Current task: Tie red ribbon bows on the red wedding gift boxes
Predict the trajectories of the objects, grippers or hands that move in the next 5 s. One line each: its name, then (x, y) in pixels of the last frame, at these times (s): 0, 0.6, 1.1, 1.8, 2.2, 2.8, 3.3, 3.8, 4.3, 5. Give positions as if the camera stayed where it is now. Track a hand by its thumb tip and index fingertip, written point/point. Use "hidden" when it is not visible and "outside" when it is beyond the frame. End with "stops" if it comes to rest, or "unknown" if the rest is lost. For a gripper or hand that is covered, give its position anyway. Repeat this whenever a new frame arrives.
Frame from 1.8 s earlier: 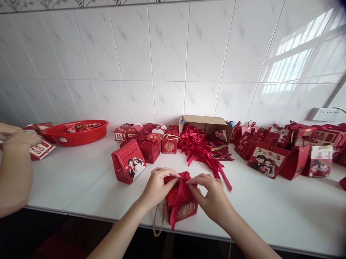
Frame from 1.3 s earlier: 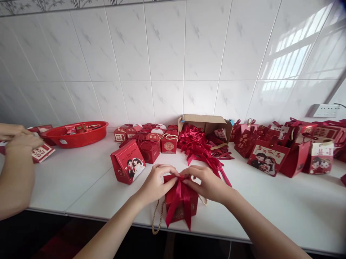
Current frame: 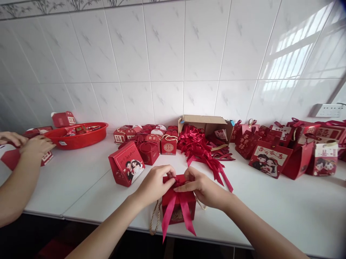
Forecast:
left hand: (172, 178)/(174, 180) (166, 178)/(173, 181) (174, 180)/(172, 182) (182, 178)/(172, 180) (182, 183)/(177, 182) (183, 180)/(177, 181) (183, 182)/(177, 182) (183, 187)/(177, 186) (182, 186)/(177, 185) (186, 190)/(177, 186)
right hand: (187, 187)/(173, 193) (183, 194)/(171, 197) (187, 181)/(183, 176) (186, 178)/(191, 182) (190, 176)/(195, 181) (184, 183)/(190, 182) (185, 185)/(181, 177) (190, 179)/(185, 180) (194, 180)/(190, 181) (196, 180)/(194, 183)

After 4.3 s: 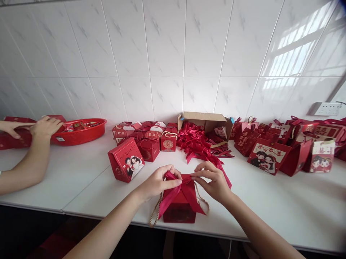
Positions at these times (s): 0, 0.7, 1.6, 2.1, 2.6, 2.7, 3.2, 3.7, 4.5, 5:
red gift box with satin bow and gold rope handles: (179, 201) (179, 202) (180, 200) (186, 205) (298, 177) (286, 171) stops
dark red handle strap with flower ends: hidden hidden hidden hidden hidden hidden hidden (221, 144) (185, 145) (175, 155)
long red satin ribbon: hidden hidden hidden hidden hidden hidden hidden hidden (197, 169) (199, 202)
left hand: (182, 181)/(177, 181) (185, 186)/(177, 182) (163, 186)/(169, 172) (166, 184)/(168, 172) (161, 193)/(162, 180) (161, 193)/(163, 181) (160, 195)/(161, 183) (160, 195)/(162, 187) (177, 151)/(180, 154) (175, 150)/(178, 153)
right hand: (194, 176)/(189, 176) (196, 176)/(194, 178) (188, 221)/(191, 167) (197, 223)/(197, 168) (269, 182)/outside (266, 172)/(321, 162) (226, 152)/(222, 149) (217, 150)/(214, 148) (197, 148)/(192, 150) (181, 153)/(181, 147)

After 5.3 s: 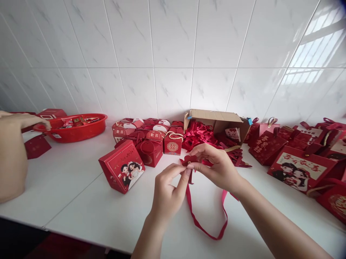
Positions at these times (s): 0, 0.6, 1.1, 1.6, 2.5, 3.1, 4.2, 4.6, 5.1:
red tapered gift box with wedding couple picture: (122, 167) (122, 167) (122, 167) (122, 167) (128, 165) (193, 181) (187, 177) (187, 178) (186, 175)
dark red handle strap with flower ends: (190, 166) (185, 164) (199, 206) (199, 210) (195, 194) (188, 190) (187, 183) stops
left hand: (190, 170)/(193, 179) (183, 173)/(187, 175) (187, 195)/(194, 187) (189, 199)/(191, 200) (126, 160)/(98, 154) (178, 170)/(178, 164) (177, 173)/(181, 170) (177, 172)/(180, 169) (177, 174)/(182, 173)
right hand: (189, 167)/(189, 160) (190, 165)/(187, 164) (202, 197)/(200, 203) (200, 206)/(199, 204) (203, 191)/(204, 191) (193, 173)/(194, 170) (191, 171)/(191, 168) stops

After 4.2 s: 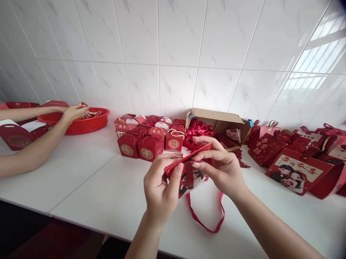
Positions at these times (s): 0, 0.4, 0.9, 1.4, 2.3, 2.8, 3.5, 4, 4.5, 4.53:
red tapered gift box with wedding couple picture: (188, 171) (188, 172) (187, 170) (193, 174) (196, 165) (189, 188) (192, 190) (193, 195) stops
dark red handle strap with flower ends: (189, 175) (189, 176) (188, 174) (193, 178) (164, 165) (168, 178) (173, 188) (170, 197) stops
left hand: (179, 166)/(183, 163) (180, 165)/(183, 162) (180, 167)/(184, 165) (187, 172)/(186, 167) (162, 165)/(161, 169) (162, 166)/(154, 164) (178, 174)/(180, 172) (186, 183)/(179, 183) (187, 186)/(179, 187) (187, 186)/(178, 187)
right hand: (193, 164)/(194, 161) (193, 164)/(194, 161) (194, 163)/(195, 161) (194, 168)/(207, 163) (196, 167)/(208, 167) (190, 198)/(201, 195) (193, 200)/(207, 194) (194, 206)/(209, 196) (197, 206)/(212, 196) (197, 206)/(212, 197)

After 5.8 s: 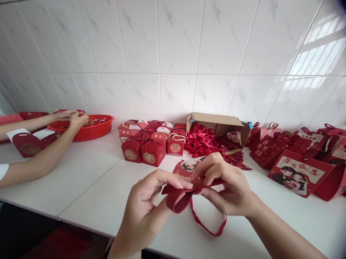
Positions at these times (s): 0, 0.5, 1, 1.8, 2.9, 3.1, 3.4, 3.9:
red tapered gift box with wedding couple picture: (192, 176) (194, 178) (197, 176) (197, 181) (198, 174) (199, 173) (194, 175) (192, 174)
dark red handle strap with flower ends: (179, 200) (179, 204) (176, 201) (175, 204) (176, 202) (176, 201) (174, 193) (174, 191)
left hand: (184, 190)/(183, 191) (174, 203)/(183, 189) (192, 224)/(194, 189) (192, 208)/(196, 200) (193, 203)/(193, 190) (190, 196)/(194, 193) (188, 188)/(191, 185) (185, 184)/(190, 184)
right hand: (198, 189)/(208, 191) (204, 192)/(215, 200) (205, 191)/(212, 205) (197, 199)/(204, 204) (206, 190)/(210, 202) (205, 188)/(211, 199) (202, 185)/(210, 190) (197, 183)/(207, 189)

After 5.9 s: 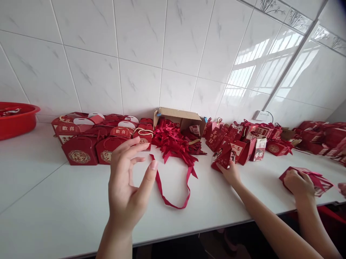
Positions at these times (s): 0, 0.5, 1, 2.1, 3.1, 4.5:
red tapered gift box with wedding couple picture: (224, 156) (234, 152) (240, 147) stops
long red satin ribbon: (177, 207) (177, 207) (177, 207) (181, 195) (229, 138) (184, 162)
red hexagonal gift box with red cord handle: (110, 150) (110, 150) (110, 150) (110, 150) (130, 157) (149, 176)
left hand: (156, 163)/(150, 148) (167, 164)/(166, 151) (161, 160)/(158, 150) (166, 203)/(164, 201) (126, 161)/(120, 156) (149, 183)/(147, 163)
right hand: (223, 162)/(226, 159) (280, 165)/(271, 168) (227, 160)/(230, 156) (149, 157)/(150, 155) (189, 117)/(187, 122) (158, 160)/(162, 165)

